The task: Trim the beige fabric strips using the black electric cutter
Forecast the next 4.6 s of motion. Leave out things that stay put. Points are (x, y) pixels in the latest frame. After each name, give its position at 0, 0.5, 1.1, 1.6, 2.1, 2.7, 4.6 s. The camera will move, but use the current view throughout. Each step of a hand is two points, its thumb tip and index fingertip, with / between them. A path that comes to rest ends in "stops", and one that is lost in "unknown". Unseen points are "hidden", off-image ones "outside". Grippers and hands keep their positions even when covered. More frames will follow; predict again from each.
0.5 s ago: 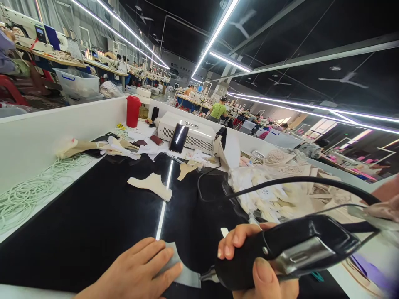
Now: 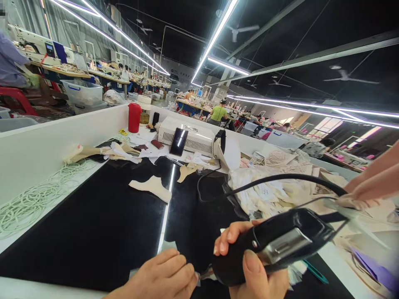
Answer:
black electric cutter: (271, 246) (275, 244) (279, 253) (241, 240) (199, 226) (192, 229) (211, 233)
light gray fabric piece: (168, 256) (169, 254) (170, 255) (155, 266) (152, 270) (148, 275) (150, 274)
left hand: (195, 279)/(195, 279) (193, 276)/(194, 277) (194, 278)/(196, 277) (131, 288)/(141, 261) (138, 277)/(138, 270) (139, 276)/(131, 282) (129, 281)/(131, 284)

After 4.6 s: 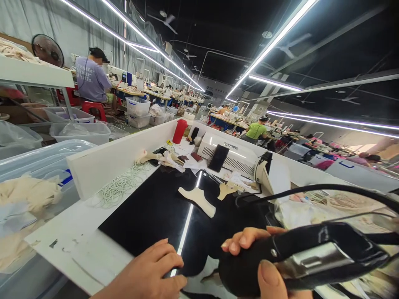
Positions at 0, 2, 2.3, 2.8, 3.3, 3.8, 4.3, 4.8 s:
black electric cutter: (298, 261) (279, 259) (302, 257) (310, 257) (280, 242) (289, 253) (292, 256) hidden
light gray fabric piece: (201, 281) (203, 279) (206, 270) (201, 255) (200, 257) (201, 258) (203, 261) (203, 262)
left hand: (182, 278)/(184, 282) outside/(223, 263) outside/(210, 267) (184, 220)/(196, 233) (191, 296)/(207, 254) outside/(211, 255) outside/(214, 257) outside/(215, 257)
right hand: (266, 253)/(269, 234) (254, 249)/(255, 232) (268, 243)/(279, 227) (277, 240)/(289, 232) (255, 231)/(269, 222) (262, 238)/(271, 229) (263, 240)/(272, 232) unknown

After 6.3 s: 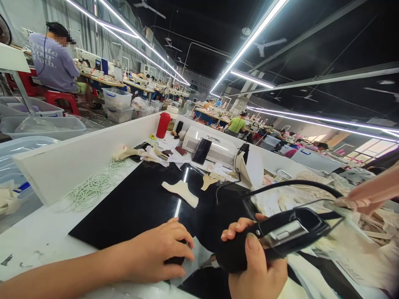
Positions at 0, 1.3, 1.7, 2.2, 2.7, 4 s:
black electric cutter: (269, 239) (289, 248) (285, 254) (303, 260) (293, 254) (319, 224)
light gray fabric piece: (195, 259) (195, 267) (195, 267) (199, 267) (196, 267) (180, 210)
left hand: (180, 277)/(195, 269) (185, 294)/(197, 276) outside/(204, 278) outside/(206, 278) (186, 278)/(204, 260) (179, 205)/(180, 197)
right hand: (246, 229)/(257, 221) (263, 235)/(275, 229) (259, 242)/(270, 231) (275, 244)/(287, 238) (269, 240)/(281, 233) (195, 214)/(192, 221)

